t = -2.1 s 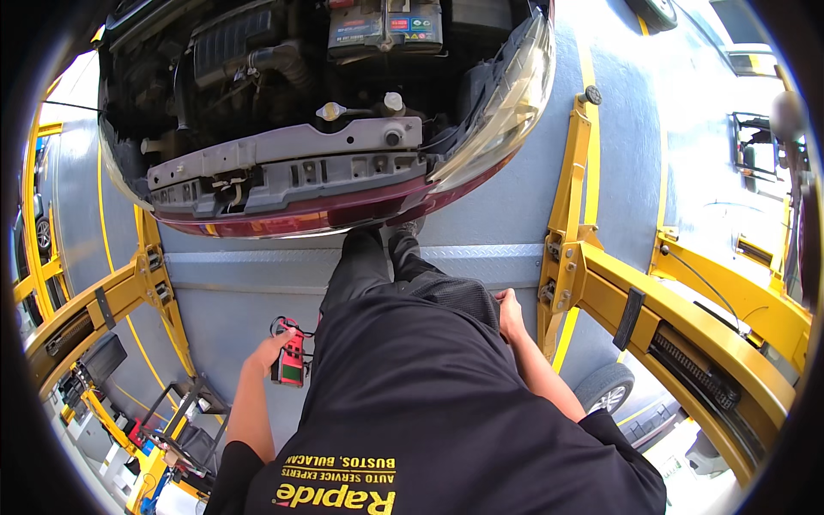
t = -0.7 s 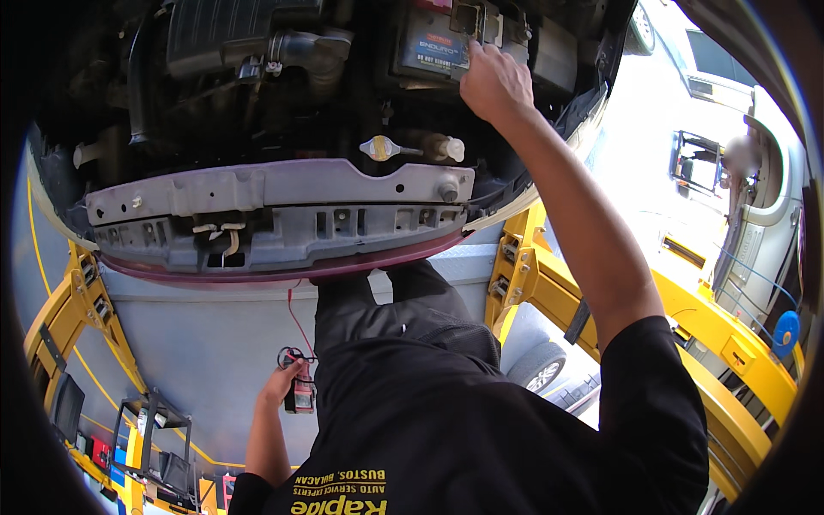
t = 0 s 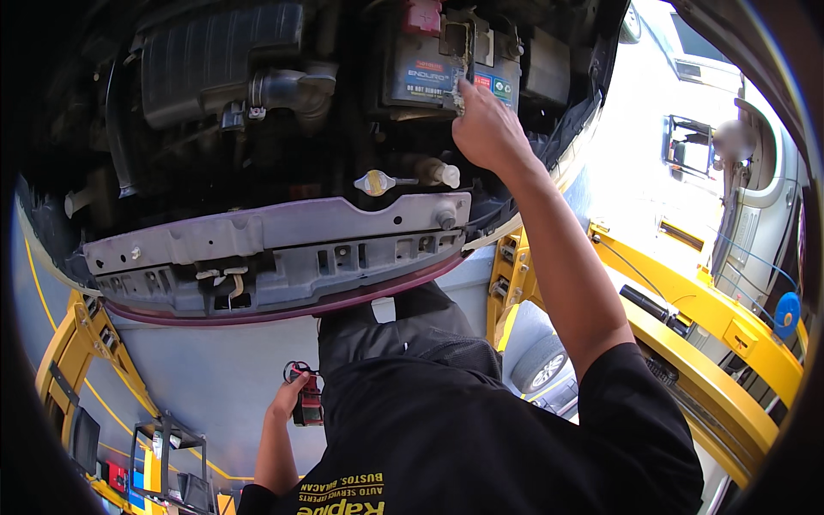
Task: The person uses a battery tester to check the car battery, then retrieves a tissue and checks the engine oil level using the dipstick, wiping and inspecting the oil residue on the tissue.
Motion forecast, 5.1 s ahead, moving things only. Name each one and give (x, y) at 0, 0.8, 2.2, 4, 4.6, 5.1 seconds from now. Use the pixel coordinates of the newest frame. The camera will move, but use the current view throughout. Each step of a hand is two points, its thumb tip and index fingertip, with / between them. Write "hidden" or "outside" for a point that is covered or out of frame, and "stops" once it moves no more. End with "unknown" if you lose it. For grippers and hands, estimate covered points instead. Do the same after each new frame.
red battery tester: (308, 399) (302, 453) (420, 400) (428, 317) (381, 334) (259, 243)
red tester clamp: hidden (323, 348) (533, 155) (552, 218) (437, 240) (541, 220)
left hand: (306, 373)/(311, 381) (303, 432)/(295, 425) (414, 400)/(413, 339) (358, 290)/(445, 262) (272, 331)/(371, 290) (220, 271)/(238, 202)
right hand: (467, 115)/(468, 87) (471, 199)/(470, 177) (524, 145)/(520, 160) (515, 247)/(507, 260) (413, 282)/(420, 257) (503, 260)/(532, 245)

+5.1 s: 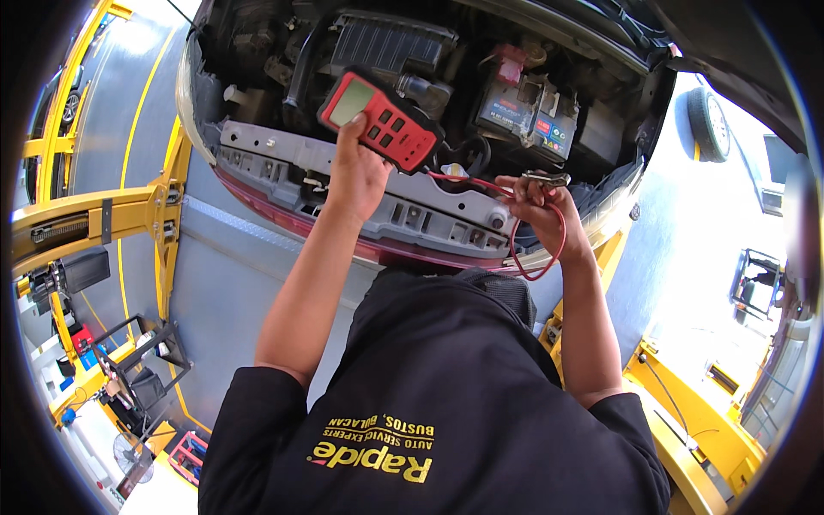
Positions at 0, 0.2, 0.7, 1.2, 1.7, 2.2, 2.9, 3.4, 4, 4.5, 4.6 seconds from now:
red battery tester: (381, 122) (379, 131) (444, 200) (424, 176) (417, 150) (462, 166) (449, 174) (418, 147) (422, 134) (437, 118) (438, 114)
red tester clamp: (543, 182) (564, 177) (505, 129) (519, 136) (512, 146) (492, 170) (478, 189) (455, 166) (461, 144) (461, 128) (462, 125)
black tester clamp: hidden (442, 136) hidden hidden hidden hidden (527, 201) (545, 210) (590, 163) (601, 130) (597, 128)
left hand: (360, 116)/(380, 105) (343, 105)/(392, 105) (431, 180)/(459, 157) (410, 150)/(457, 144) (398, 102)/(452, 119) (458, 120)/(483, 168) (439, 134)/(470, 177) (395, 121)/(434, 135) (400, 101)/(451, 113) (417, 89)/(456, 93) (420, 86)/(457, 91)
right hand: (513, 204)/(537, 202) (542, 193)/(536, 177) (482, 165)/(485, 119) (516, 174)/(523, 148) (530, 144)/(500, 155) (503, 181)/(501, 166) (503, 197)/(506, 187) (507, 206)/(498, 196) (586, 170)/(571, 159) (607, 141)/(594, 137) (605, 139)/(591, 134)

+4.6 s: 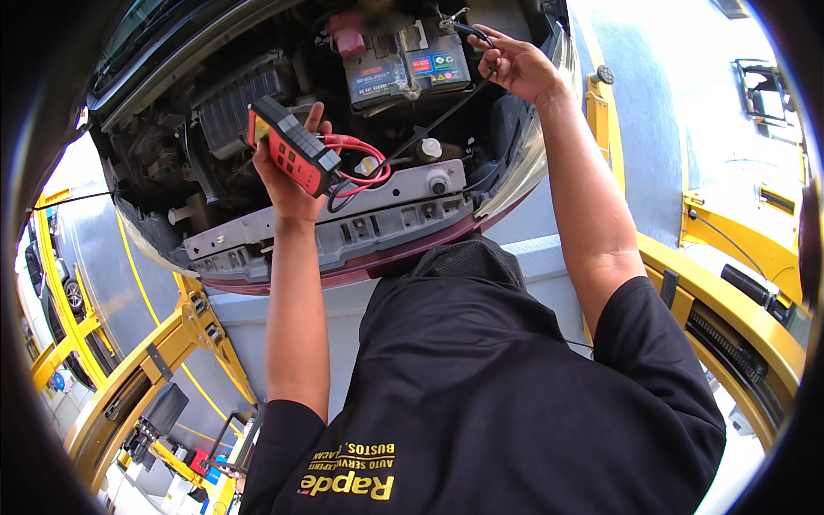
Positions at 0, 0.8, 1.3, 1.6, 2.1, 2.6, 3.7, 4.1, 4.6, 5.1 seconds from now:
red battery tester: (292, 147) (302, 137) (309, 125) (311, 129) (320, 94) (302, 70) (300, 47) (305, 49) (314, 56) (327, 73)
red tester clamp: (322, 138) (337, 136) (353, 108) (363, 92) (378, 68) (390, 70) (360, 60) (362, 56) (354, 53) hidden
black tester clamp: (467, 31) (469, 37) (450, 28) stops
left hand: (258, 140)/(296, 112) (269, 127)/(313, 105) (278, 113)/(315, 95) (276, 119)/(318, 98) (289, 78)/(329, 63) (277, 54)/(324, 41) (276, 31)/(315, 26) (279, 35)/(317, 27) (288, 42)/(322, 37) (305, 62)/(318, 63)
right hand: (495, 33)/(478, 37) (467, 39)/(477, 50) (445, 38)/(463, 42) (404, 53)/(417, 45) (377, 79)/(382, 60) (377, 78)/(410, 82) (354, 60)/(372, 67) (365, 59)/(378, 61) (350, 53)/(376, 51) (356, 48)/(374, 48)

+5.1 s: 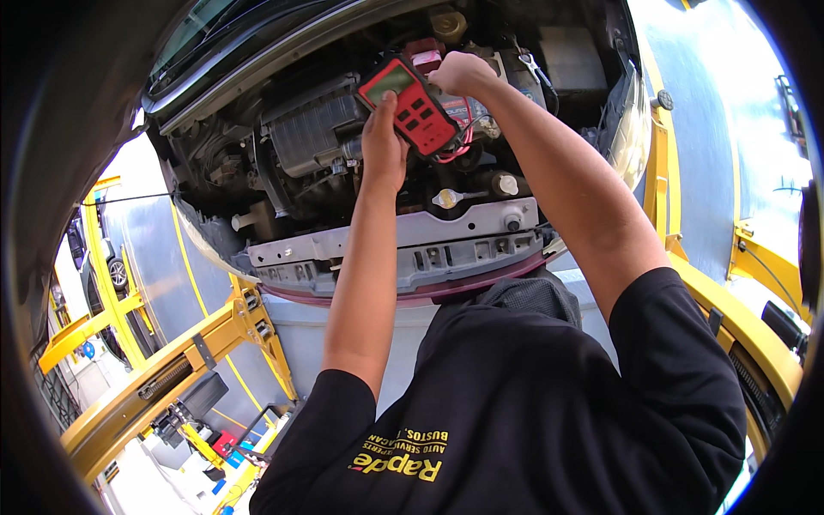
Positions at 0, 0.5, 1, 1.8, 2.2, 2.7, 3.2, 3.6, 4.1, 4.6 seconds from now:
red battery tester: (408, 107) (446, 141) (442, 140) (443, 149) (492, 135) (578, 111) (643, 131) (592, 135) (561, 124) (556, 123)
left hand: (386, 95)/(397, 95) (449, 162)/(437, 138) (442, 155)/(429, 133) (439, 165)/(433, 143) (473, 155)/(474, 128) (487, 182)/(492, 161) (482, 175)/(503, 142) (460, 259)/(467, 241) (421, 295)/(424, 281) (421, 295)/(424, 281)
right hand: (432, 76)/(448, 76) (430, 73)/(447, 75) (435, 67)/(455, 67) (463, 120)/(472, 104) (495, 158)/(495, 131) (564, 123)/(554, 102) (635, 135)/(630, 115) (579, 146)/(579, 126) (545, 141)/(553, 114) (545, 140)/(551, 111)

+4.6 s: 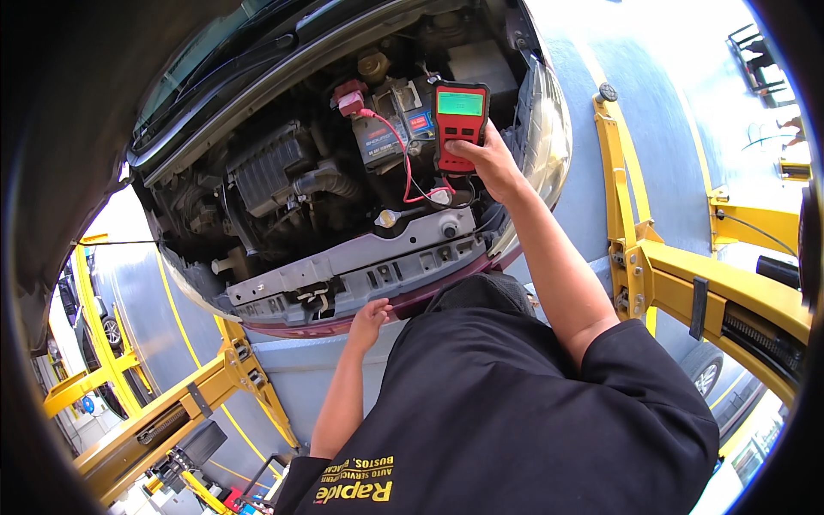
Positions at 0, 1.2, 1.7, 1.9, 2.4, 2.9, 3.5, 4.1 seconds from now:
left hand: (383, 313)/(386, 302) (381, 313)/(384, 301) (380, 313)/(383, 301) (380, 313)/(383, 301) (380, 313)/(383, 301) (381, 314)/(383, 301) (384, 324)/(385, 312) (381, 337)/(382, 325)
right hand: (449, 144)/(456, 119) (463, 131)/(457, 112) (455, 137)/(456, 115) stops

